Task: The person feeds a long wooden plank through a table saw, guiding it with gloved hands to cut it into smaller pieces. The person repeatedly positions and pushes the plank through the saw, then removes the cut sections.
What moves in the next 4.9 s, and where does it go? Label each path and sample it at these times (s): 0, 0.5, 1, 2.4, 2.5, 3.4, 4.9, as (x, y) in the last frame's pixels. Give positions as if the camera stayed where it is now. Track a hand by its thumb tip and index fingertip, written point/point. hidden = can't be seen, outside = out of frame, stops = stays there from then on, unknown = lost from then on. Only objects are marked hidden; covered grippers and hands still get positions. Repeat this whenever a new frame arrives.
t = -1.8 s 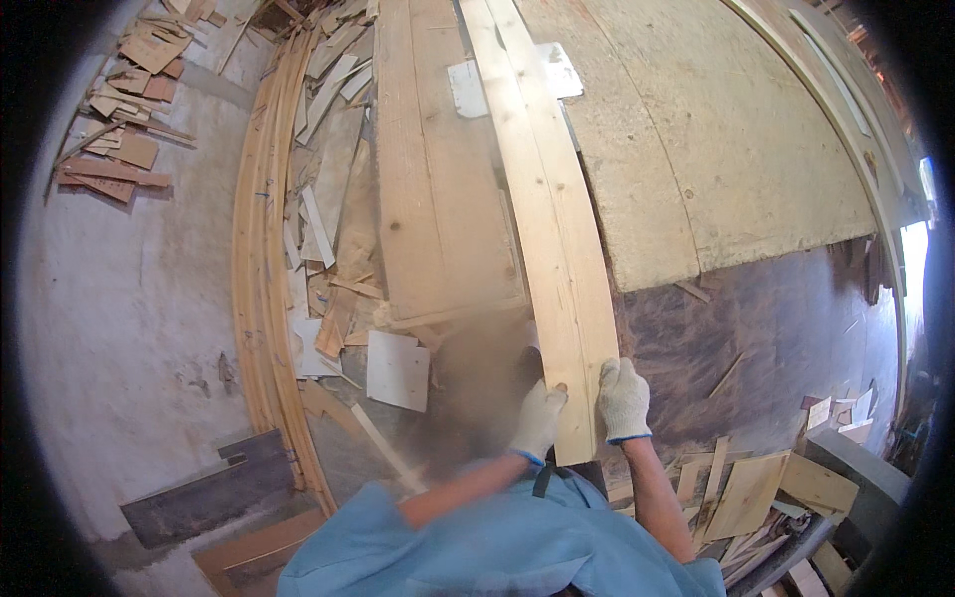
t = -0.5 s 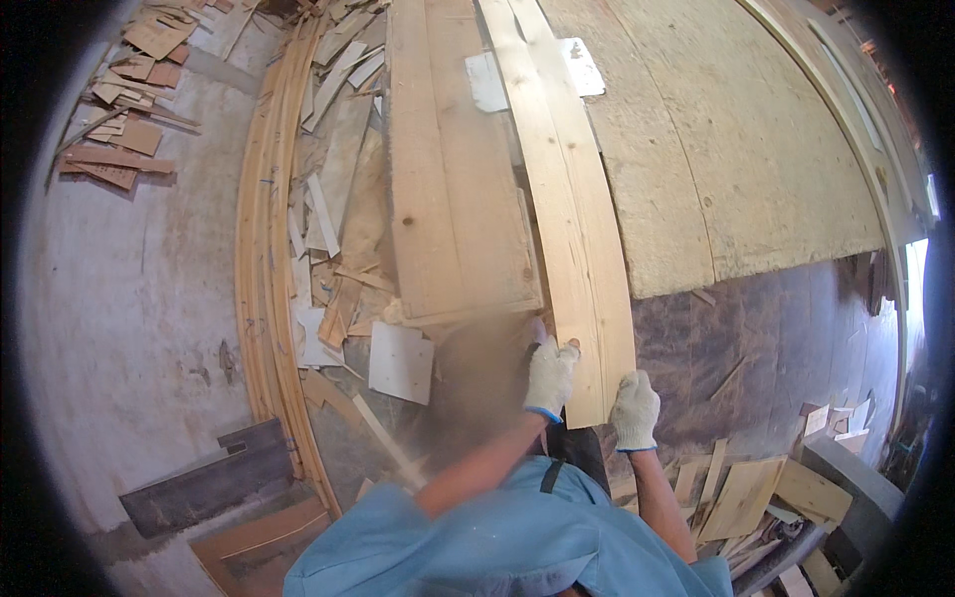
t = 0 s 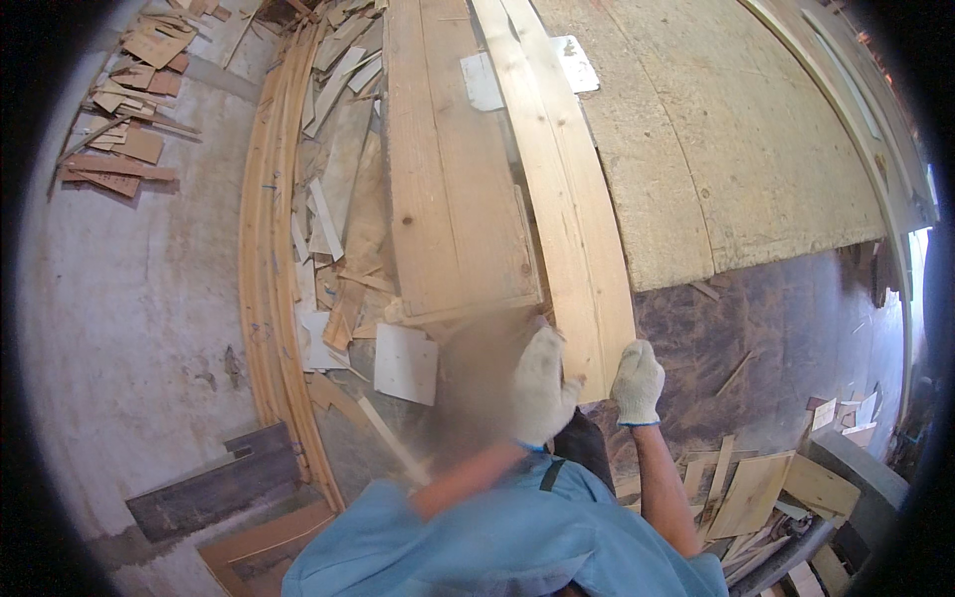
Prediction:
long pale wooden plank: (563, 161) (562, 150) (559, 146) (541, 95) (540, 94) (531, 77) (524, 57)
left hand: (579, 373)/(557, 338) (589, 391)/(576, 343) (587, 376)/(575, 323) (579, 319)/(566, 268) (576, 314)/(565, 264) (560, 283)/(550, 228) (535, 184)/(521, 161)
right hand: (633, 344)/(628, 352) (638, 331)/(640, 316) (627, 320)/(630, 294) (613, 261)/(616, 236) (611, 258)/(616, 231) (596, 224)/(605, 195) (588, 169)/(591, 148)

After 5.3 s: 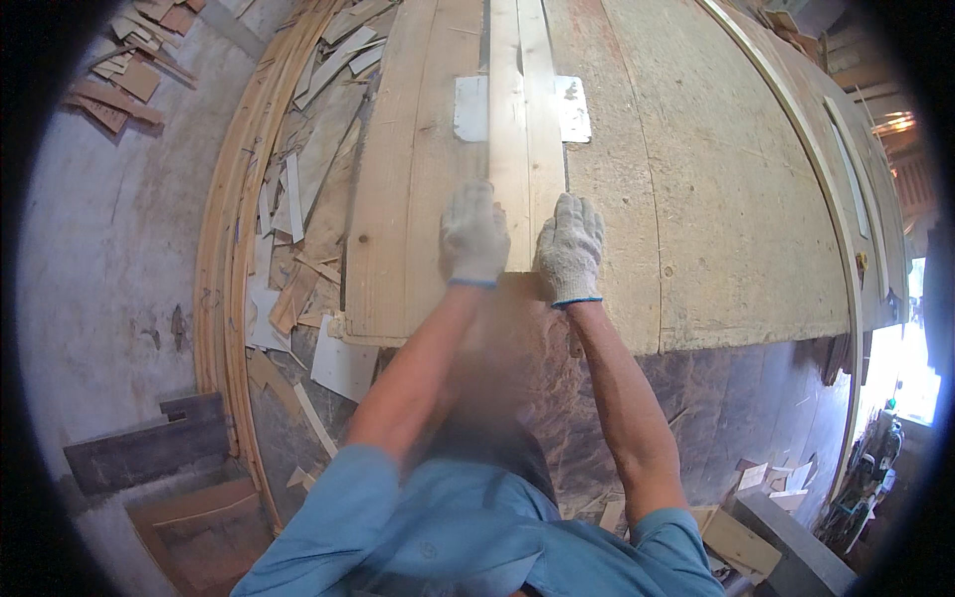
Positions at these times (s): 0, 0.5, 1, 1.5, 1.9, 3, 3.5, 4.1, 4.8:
long pale wooden plank: (524, 90) (524, 87) (521, 68) (523, 72) (520, 70) (518, 61) (523, 68) (519, 58) (518, 56)
left hand: (496, 206)/(486, 183) (503, 204)/(490, 179) (502, 243)/(496, 214) (494, 243)/(503, 217) (490, 239)/(501, 211) (495, 202)/(502, 178) (496, 193)/(505, 169) (492, 186)/(500, 160) (497, 165)/(504, 141)
right hand: (555, 221)/(563, 202) (559, 221)/(576, 194) (558, 207)/(576, 181) (560, 197)/(574, 174) (558, 194)/(572, 169) (556, 157)/(571, 138) (559, 149)/(574, 128) (553, 139)/(568, 122) (555, 127)/(569, 108)

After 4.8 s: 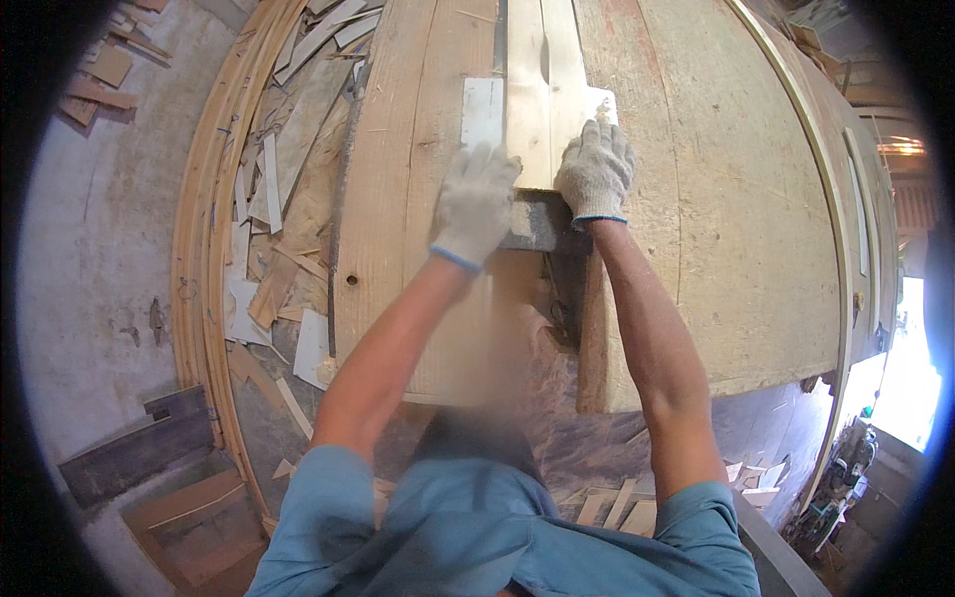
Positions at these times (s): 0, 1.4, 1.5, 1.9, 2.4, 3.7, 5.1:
long pale wooden plank: (543, 57) (542, 33) (543, 33) (544, 39) (543, 46) (541, 30) (543, 25)
left hand: (507, 190)/(518, 161) (513, 180)/(517, 154) (511, 180)/(518, 156) (510, 176)/(520, 148) (511, 175)/(519, 143) (512, 169)/(516, 141) (518, 151)/(522, 115)
right hand: (576, 146)/(593, 122) (580, 134)/(594, 115) (579, 131)/(594, 113) (579, 130)/(593, 112) (577, 122)/(590, 108) (581, 125)/(594, 109) (589, 101)/(599, 114)

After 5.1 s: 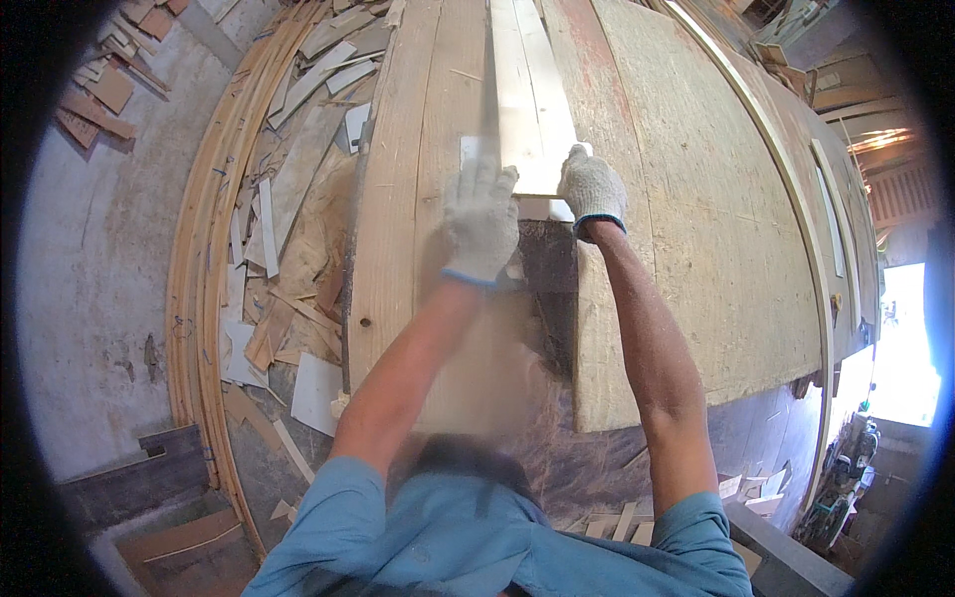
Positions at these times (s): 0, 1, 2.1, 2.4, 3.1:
long pale wooden plank: (528, 87) (516, 40) (532, 9) (579, 4) (722, 166)
left hand: (509, 203)/(512, 171) (540, 150)/(534, 127) (658, 42)/outside (754, 70)/outside unknown
right hand: (569, 154)/(578, 163) (590, 101)/(587, 122) (631, 108)/(632, 97) (656, 120)/(660, 113) (764, 422)/(760, 416)

